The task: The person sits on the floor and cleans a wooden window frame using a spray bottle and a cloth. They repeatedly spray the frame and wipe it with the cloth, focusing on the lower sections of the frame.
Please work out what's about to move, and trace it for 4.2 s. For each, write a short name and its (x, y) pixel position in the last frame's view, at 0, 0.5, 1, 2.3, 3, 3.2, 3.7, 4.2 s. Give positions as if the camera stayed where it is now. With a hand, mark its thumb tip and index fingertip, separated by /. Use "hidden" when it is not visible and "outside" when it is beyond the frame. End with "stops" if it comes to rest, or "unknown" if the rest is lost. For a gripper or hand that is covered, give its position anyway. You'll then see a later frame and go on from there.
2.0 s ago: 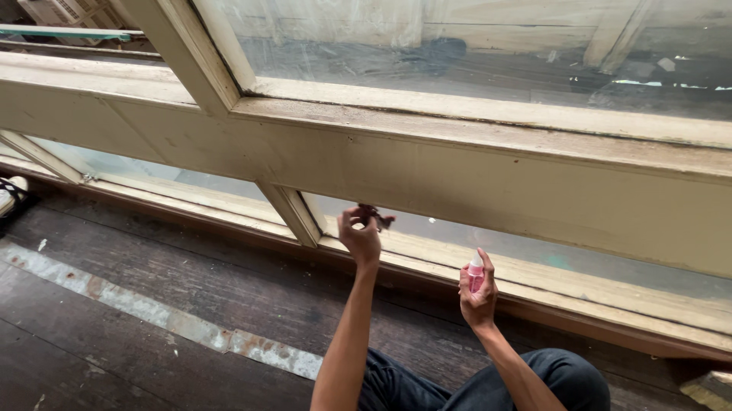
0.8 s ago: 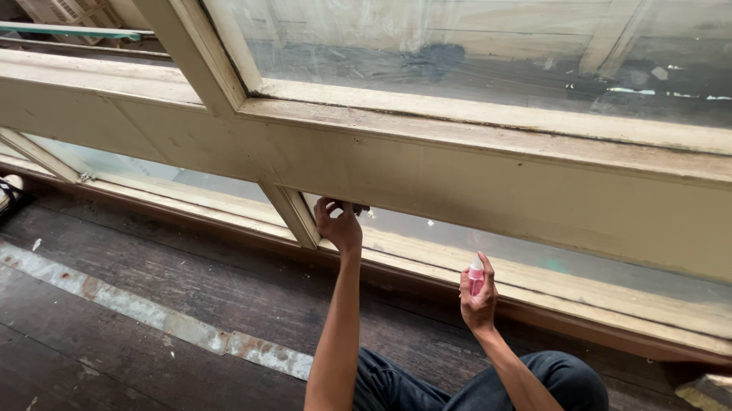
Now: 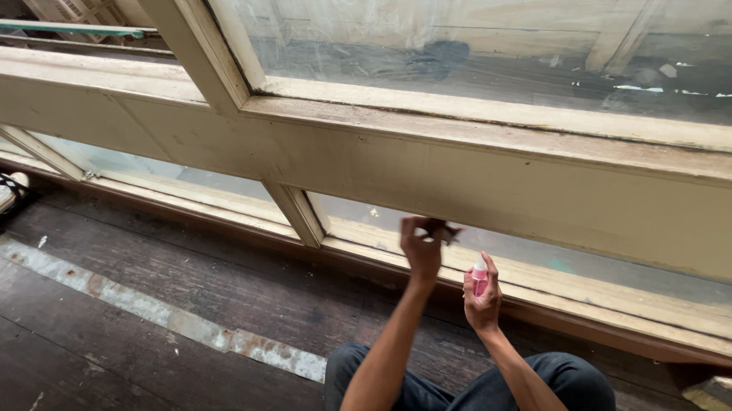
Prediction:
dark maroon cloth: (439, 229) (358, 209) (452, 240) (445, 256) (410, 253) (445, 264) (407, 244) (417, 235)
left hand: (440, 227)/(432, 220) (355, 207)/(347, 205) (457, 242)/(450, 232) (449, 249)/(438, 251) (414, 248)/(404, 251) (450, 260)/(438, 262) (412, 241)/(401, 240) (426, 234)/(414, 237)

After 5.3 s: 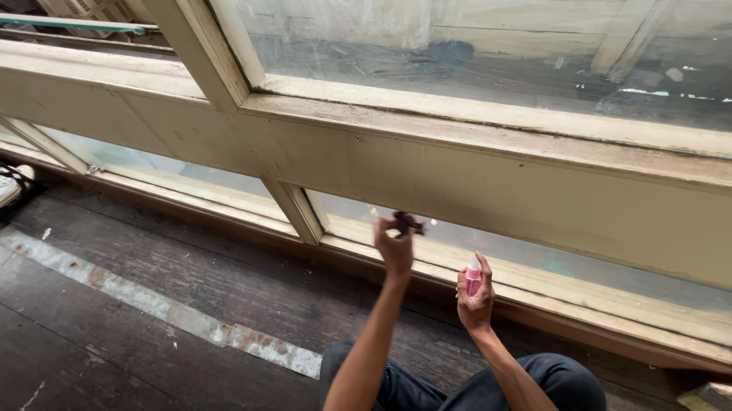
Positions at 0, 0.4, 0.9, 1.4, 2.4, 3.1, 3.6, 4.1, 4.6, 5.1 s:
dark maroon cloth: (406, 224) (460, 241) (356, 207) (481, 242) (415, 223) (362, 211) (428, 226) (370, 212) (446, 250) (362, 260)
small pink spray bottle: (474, 277) (475, 281) (470, 278) (474, 284) (472, 279) (474, 279) (471, 278) (471, 278) (474, 281) (454, 280)
left hand: (411, 221)/(400, 224) (467, 239)/(454, 235) (362, 199)/(349, 196) (474, 253)/(476, 239) (419, 220)/(416, 214) (366, 207)/(360, 204) (431, 230)/(426, 224) (369, 214)/(364, 212) (443, 252)/(439, 246) (359, 264)/(355, 259)
right hand: (461, 275)/(479, 253) (463, 274)/(481, 254) (458, 276)/(476, 253) (458, 278)/(479, 256) (461, 277)/(478, 254) (462, 277)/(478, 255) (460, 278)/(477, 255) (459, 277)/(477, 255) (461, 278)/(479, 256) (442, 277)/(457, 253)

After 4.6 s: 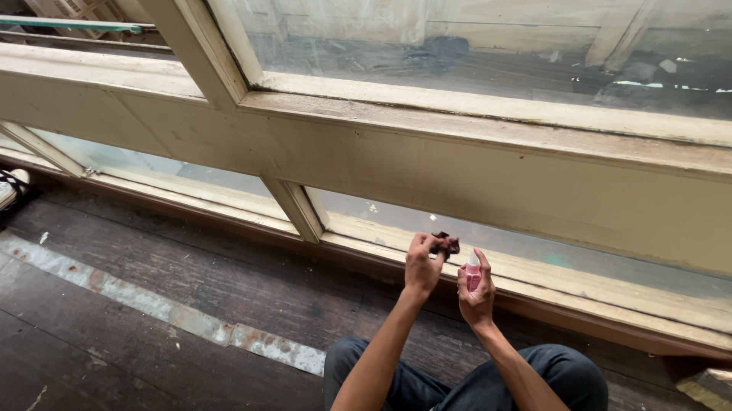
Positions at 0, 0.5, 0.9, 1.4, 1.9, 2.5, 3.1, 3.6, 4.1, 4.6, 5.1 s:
dark maroon cloth: (446, 244) (362, 256) (303, 291) (289, 297) (303, 278) (297, 250) (306, 193) (392, 212) (346, 202) (356, 205) (345, 201)
small pink spray bottle: (474, 274) (454, 273) (400, 270) (369, 234) (338, 224) (380, 242) (421, 259) (416, 261) stops
left hand: (443, 247)/(439, 241) (360, 260)/(355, 255) (302, 293)/(296, 289) (289, 300)/(285, 296) (301, 281)/(297, 277) (296, 252)/(290, 250) (309, 193)/(298, 186) (397, 208)/(384, 197) (350, 201)/(341, 191) (366, 204)/(352, 191) (354, 206)/(345, 194)
right hand: (461, 271)/(478, 249) (443, 271)/(456, 247) (386, 268)/(400, 242) (355, 229)/(370, 207) (324, 220)/(336, 197) (370, 238)/(380, 216) (412, 259)/(422, 237) (409, 262)/(418, 237) stops

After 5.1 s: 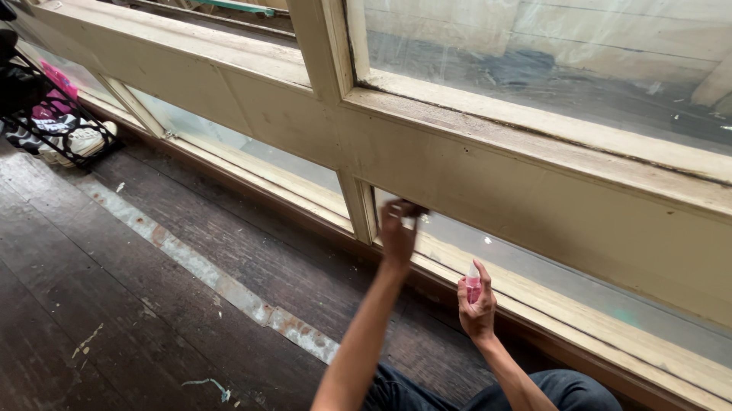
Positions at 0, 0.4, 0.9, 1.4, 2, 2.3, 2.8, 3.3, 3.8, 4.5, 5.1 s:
dark maroon cloth: (411, 209) (405, 210) (445, 228) (397, 205) (445, 227) (377, 196) (453, 231) (377, 197) (419, 217) (382, 201) (466, 234)
small pink spray bottle: (474, 285) (472, 287) (471, 287) (467, 288) (466, 289) (462, 288) stops
left hand: (418, 215)/(412, 201) (404, 213)/(401, 202) (450, 235)/(440, 224) (406, 198)/(398, 195) (454, 226)/(447, 217) (380, 192)/(373, 183) (454, 232)/(448, 221) (377, 193)/(372, 189) (422, 222)/(416, 214) (383, 199)/(375, 193) (467, 239)/(466, 227)
right hand: (462, 283)/(477, 261) (462, 284)/(477, 261) (460, 284)/(476, 262) (455, 287)/(471, 264) (456, 286)/(470, 264) (452, 287)/(465, 264) stops

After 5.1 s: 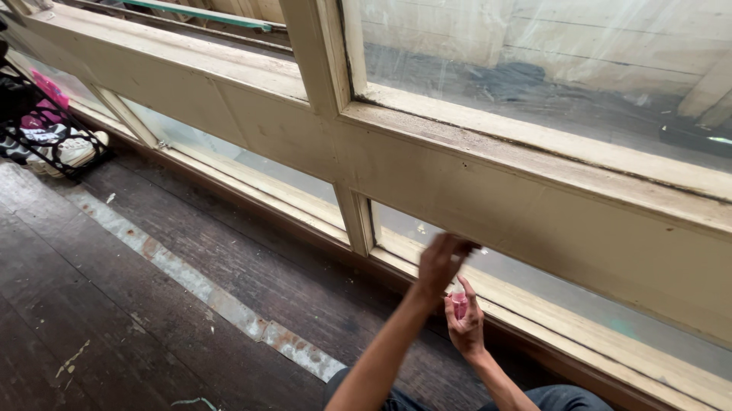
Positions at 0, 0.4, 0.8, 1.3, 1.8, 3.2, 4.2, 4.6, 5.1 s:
dark maroon cloth: (464, 245) (381, 214) (467, 251) (399, 226) (472, 262) (392, 248) (378, 285) (373, 277) (379, 236)
small pink spray bottle: (459, 301) (458, 303) (460, 303) (460, 300) (464, 306) (465, 303) (458, 287) (471, 291) (465, 292)
left hand: (465, 250)/(465, 238) (380, 218)/(375, 210) (469, 259)/(461, 250) (403, 228)/(396, 225) (474, 268)/(466, 261) (393, 251)/(388, 248) (374, 290)/(369, 288) (372, 279)/(365, 277) (375, 240)/(370, 238)
right hand: (449, 303)/(463, 278) (447, 300)/(460, 276) (449, 300)/(462, 276) (449, 299)/(463, 276) (450, 300)/(467, 276) (454, 300)/(467, 277) (449, 286)/(456, 264) (460, 286)/(474, 264) (454, 287)/(467, 265)

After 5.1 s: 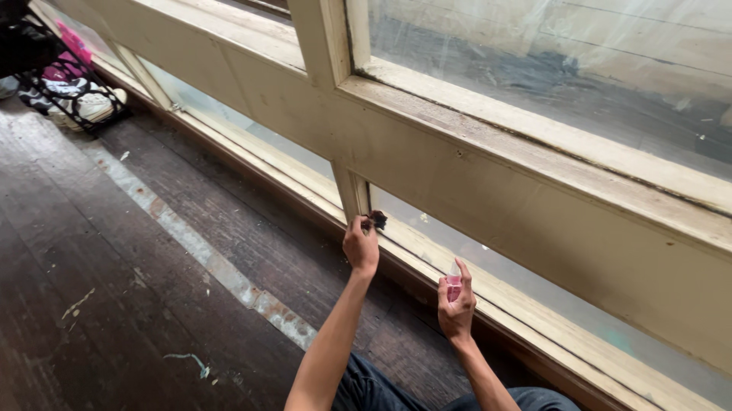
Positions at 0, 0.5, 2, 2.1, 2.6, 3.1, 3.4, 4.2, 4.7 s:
dark maroon cloth: (375, 220) (418, 242) (447, 268) (434, 261) (406, 245) (464, 281) (436, 256) (451, 258) (389, 208)
small pink spray bottle: (454, 285) (455, 285) (472, 289) (470, 290) (468, 288) (481, 287) (482, 286) (479, 287) (472, 289)
left hand: (371, 224)/(366, 220) (422, 246)/(420, 238) (449, 272)/(443, 266) (438, 262)/(432, 258) (410, 248)/(407, 244) (473, 283)/(464, 281) (441, 259)/(436, 257) (453, 258)/(448, 252) (391, 208)/(386, 202)
right hand: (443, 280)/(459, 258) (444, 280)/(461, 259) (461, 282)/(481, 265) (460, 281)/(479, 265) (459, 281)/(478, 263) (469, 279)/(490, 263) (471, 278)/(491, 263) (468, 279)/(488, 263) (461, 280)/(479, 263)

